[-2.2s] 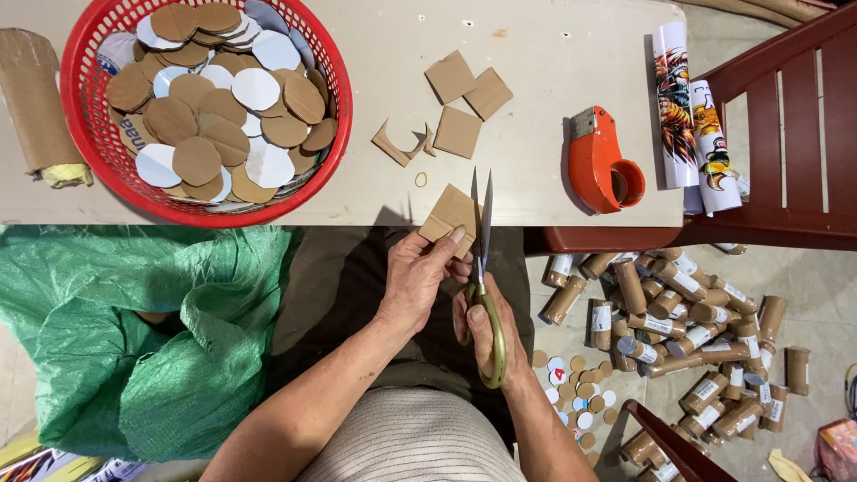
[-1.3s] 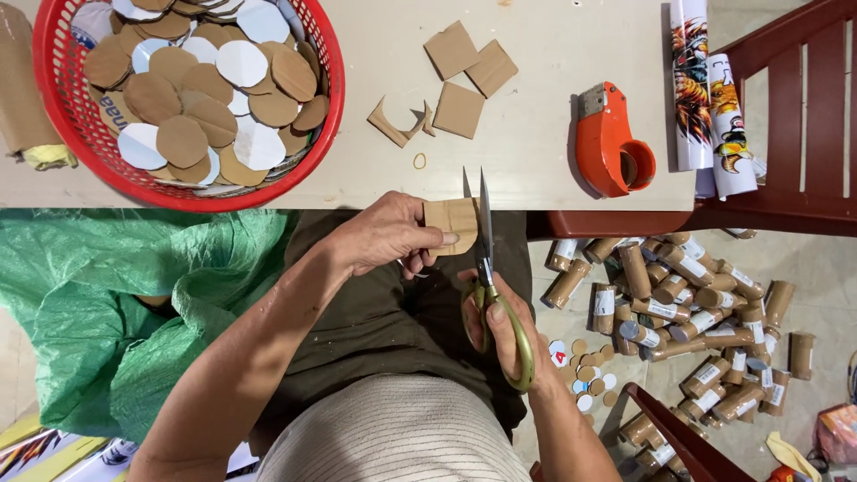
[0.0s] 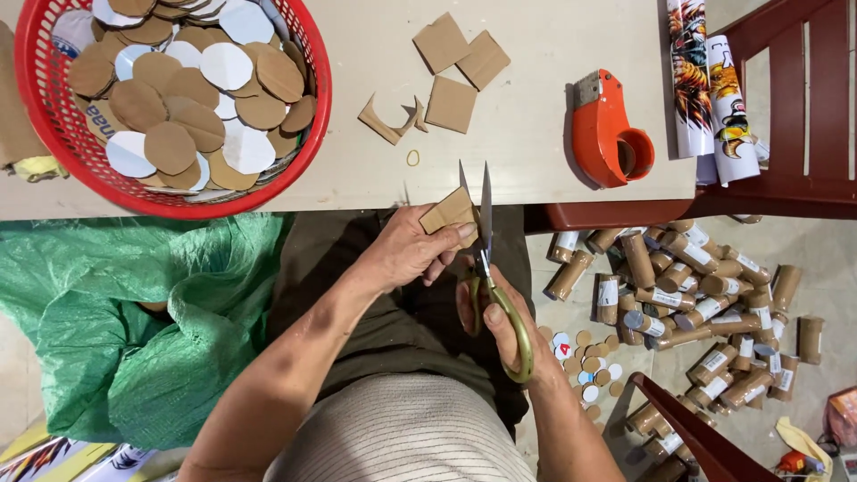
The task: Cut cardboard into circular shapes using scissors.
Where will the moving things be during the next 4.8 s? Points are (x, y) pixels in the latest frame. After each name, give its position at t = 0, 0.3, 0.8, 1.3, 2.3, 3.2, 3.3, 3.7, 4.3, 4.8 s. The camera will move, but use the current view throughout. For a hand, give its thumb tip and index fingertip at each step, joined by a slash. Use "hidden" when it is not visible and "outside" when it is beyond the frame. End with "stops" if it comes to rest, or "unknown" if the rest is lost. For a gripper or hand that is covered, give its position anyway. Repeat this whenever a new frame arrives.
brass-handled scissors: (485, 269) (489, 276) (482, 282) (481, 277) (483, 274) (480, 286) (479, 286) (480, 279) (469, 290) (471, 293)
brown cardboard piece: (450, 217) (456, 218) (448, 207) (445, 217) (448, 221) (439, 222) (438, 222) (442, 232) (427, 252) (411, 239)
left hand: (470, 227)/(464, 241) (470, 232)/(464, 239) (465, 231)/(460, 237) (458, 224)/(450, 239) (460, 225)/(458, 247) (443, 228)/(440, 239) (447, 225)/(454, 232) (453, 229)/(454, 243) (441, 254)/(437, 265) (419, 244)/(413, 250)
right hand: (493, 311)/(467, 258) (499, 305)/(461, 282) (479, 309)/(453, 292) (487, 311)/(457, 282) (481, 320)/(465, 291) (483, 317)/(458, 297) (479, 324)/(457, 288) (479, 323)/(464, 271) (476, 338)/(450, 288) (462, 323)/(453, 303)

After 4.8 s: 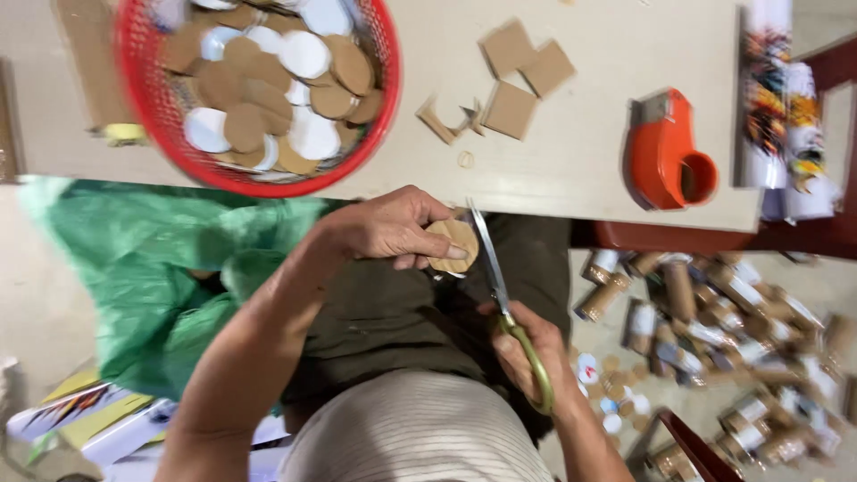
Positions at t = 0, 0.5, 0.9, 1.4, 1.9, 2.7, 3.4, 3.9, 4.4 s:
brass-handled scissors: (502, 307) (535, 302) (566, 308) (554, 302) (514, 274) (510, 291) (506, 290) (511, 298) (507, 289)
brown cardboard piece: (509, 110) (509, 110) (509, 110) (510, 148) (463, 210) (470, 223) (470, 230) (478, 219) (474, 227)
curved cardboard offcut: (449, 123) (449, 123) (449, 123) (441, 135) (440, 148) stops
left hand: (459, 252)/(452, 257) (389, 93)/(362, 64) (510, 151)/(510, 98) (507, 162)/(499, 115) (460, 202)/(469, 199) (477, 220)/(450, 219) (482, 245)/(478, 260) (473, 242)/(456, 254) (487, 244)/(488, 263)
right hand: (492, 336)/(482, 314) (540, 327)/(510, 300) (564, 327)/(537, 303) (548, 319)/(526, 301) (498, 313)/(500, 253) (504, 319)/(485, 297) (508, 317)/(482, 299) (513, 321)/(485, 309) (500, 326)/(486, 287)

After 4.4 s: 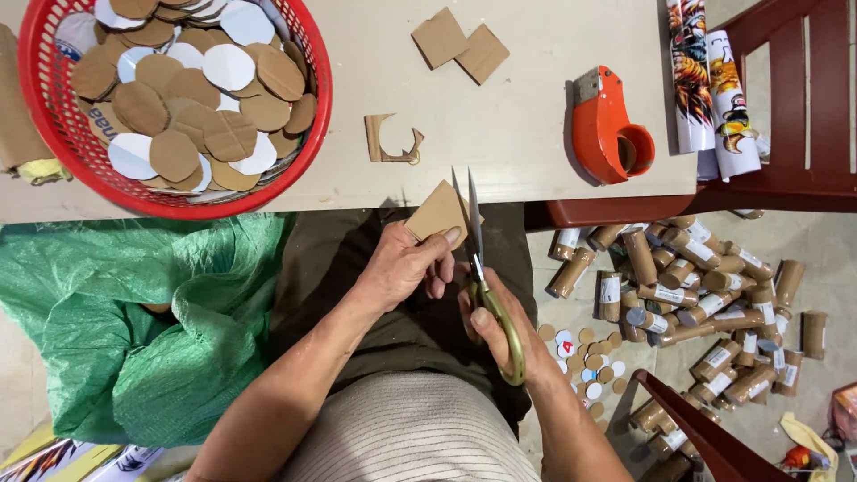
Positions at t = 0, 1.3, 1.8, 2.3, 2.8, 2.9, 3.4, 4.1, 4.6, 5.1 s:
brown cardboard piece: (438, 217) (443, 223) (439, 211) (441, 229) (433, 225) (441, 241) (432, 234) (435, 227) (434, 236) (423, 229)
left hand: (454, 232)/(458, 251) (451, 234)/(443, 252) (443, 233)/(445, 236) (448, 232)/(444, 242) (442, 230)/(454, 242) (448, 240)/(450, 255) (437, 248)/(421, 267) (436, 237)/(436, 253) (441, 233)/(447, 241) (433, 230)/(432, 250)
right hand: (476, 312)/(461, 275) (492, 308)/(458, 288) (486, 310)/(457, 299) (486, 309)/(458, 289) (476, 325)/(473, 312) (486, 325)/(468, 296) (486, 323)/(460, 297) (482, 314)/(458, 296) (482, 316)/(456, 291) (472, 325)/(456, 288)

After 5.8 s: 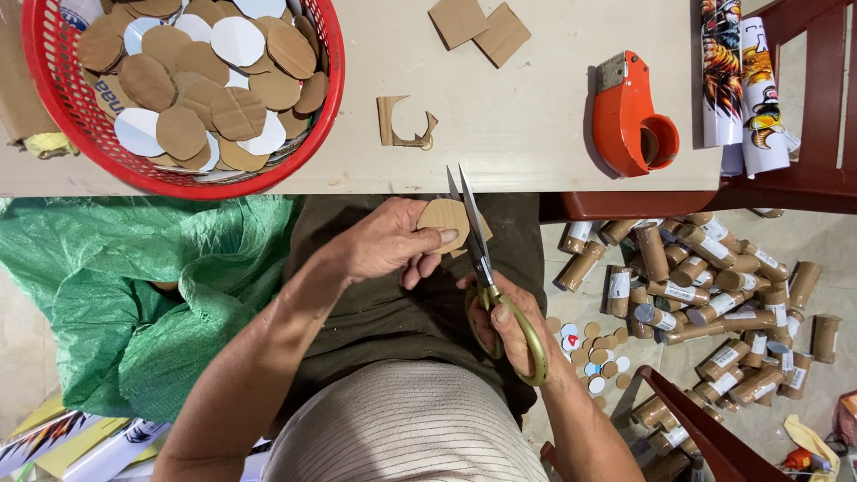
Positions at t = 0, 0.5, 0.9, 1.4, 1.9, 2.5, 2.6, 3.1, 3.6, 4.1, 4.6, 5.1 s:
brass-handled scissors: (486, 274) (482, 284) (512, 274) (545, 272) (512, 245) (491, 267) (487, 264) (486, 270) (488, 263) (488, 268) (486, 273) (485, 264)
brown cardboard piece: (443, 225) (427, 198) hidden hidden hidden hidden hidden hidden hidden hidden hidden hidden
brown cardboard piece: (458, 19) (458, 19) (458, 19) (504, 7) (454, 108) (446, 214) (444, 213) (441, 210) (444, 193) (446, 211) (443, 198) (446, 210)
left hand: (450, 228)/(437, 249) (432, 215)/(426, 232) (267, 94)/(196, 40) (494, 42)/outside (438, 115)/(434, 124) (452, 205)/(463, 214) (454, 203)/(465, 212) (452, 205)/(444, 222) (458, 208)/(467, 214) (452, 221)/(437, 245) (453, 221)/(457, 225) (460, 215)/(463, 231)
right hand: (498, 310)/(464, 289) (486, 316)/(466, 305) (523, 294)/(488, 281) (552, 288)/(514, 272) (508, 281)/(490, 243) (473, 323)/(471, 249) (472, 321)/(470, 246) (492, 306)/(463, 279) (476, 299)/(475, 287) (495, 297)/(465, 281) (481, 295)/(461, 287) (490, 292)/(459, 273)

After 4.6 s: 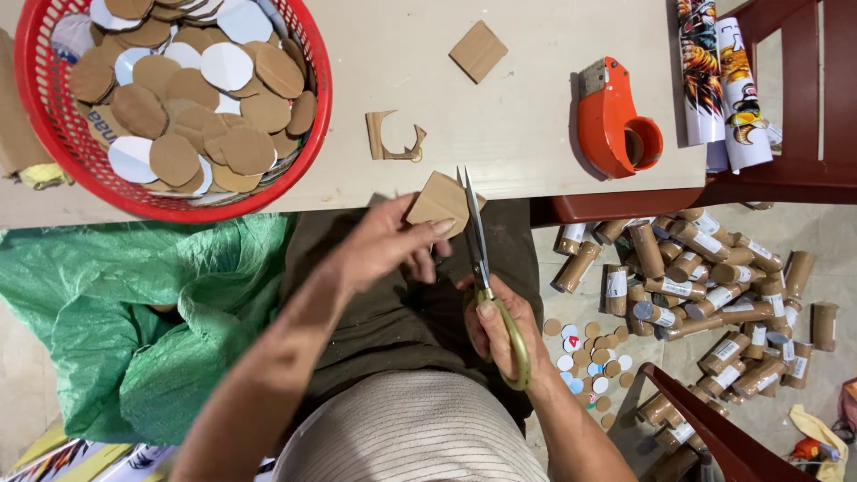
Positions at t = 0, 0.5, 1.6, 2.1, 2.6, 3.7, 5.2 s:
brass-handled scissors: (483, 278) (482, 269) (486, 270) (482, 281) (482, 271) (480, 275) (565, 268)
brown cardboard piece: (439, 206) (442, 216) (448, 225) (436, 225) (447, 225) (441, 231) (197, 94)
brown cardboard piece: (478, 51) (478, 51) (478, 51) (478, 51) (478, 51) (478, 51) (522, 50)
left hand: (449, 228)/(453, 232) (456, 222)/(460, 237) (459, 233)/(457, 249) (442, 236)/(436, 249) (453, 228)/(460, 239) (451, 233)/(451, 246) (528, 85)/(490, 39)
right hand: (480, 300)/(460, 293) (489, 297)/(457, 280) (496, 300)/(465, 281) (491, 306)/(460, 299) (487, 314)/(470, 295) (492, 303)/(455, 289) (565, 285)/(531, 252)

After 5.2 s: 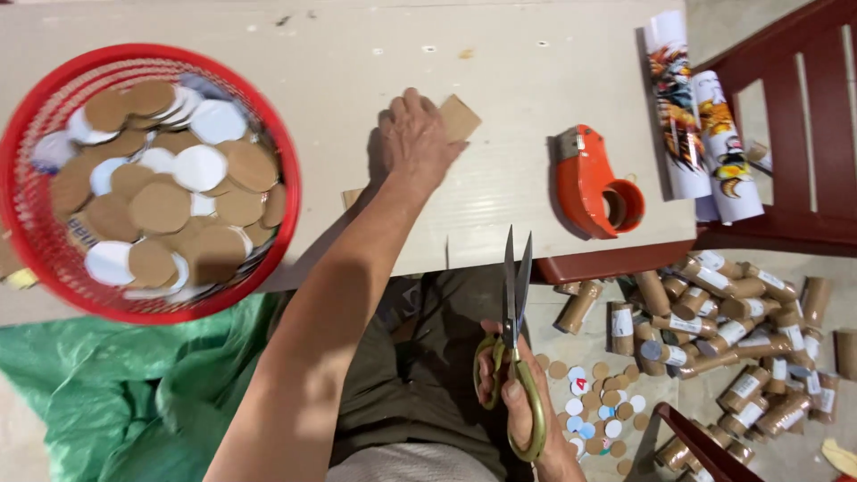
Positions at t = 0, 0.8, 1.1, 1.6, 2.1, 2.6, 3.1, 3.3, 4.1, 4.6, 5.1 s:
brass-handled scissors: (516, 345) (432, 348) (426, 358) (427, 361) (430, 365) (427, 361) (427, 370) (428, 368) (423, 368) (420, 355) (422, 366)
brown cardboard piece: (454, 120) (385, 306) (383, 317) (388, 310) (379, 304) (386, 313) (370, 318) (379, 300) (376, 311) (375, 304) (374, 311)
left hand: (469, 147)/(426, 107) (380, 314)/(383, 295) (378, 327)/(379, 307) (383, 324)/(383, 295) (373, 310)/(378, 285) (393, 323)/(401, 333) (376, 326)/(367, 340) (386, 323)/(385, 331) (389, 315)/(393, 320) (381, 308)/(390, 317) (384, 319)/(380, 334)
right hand: (509, 376)/(487, 322) (413, 420)/(418, 321) (404, 433)/(414, 329) (413, 431)/(410, 340) (433, 402)/(416, 376) (419, 416)/(414, 354) (433, 410)/(416, 383) (429, 406)/(410, 376) (426, 413)/(408, 376) (416, 408)/(420, 382) (426, 405)/(410, 380)

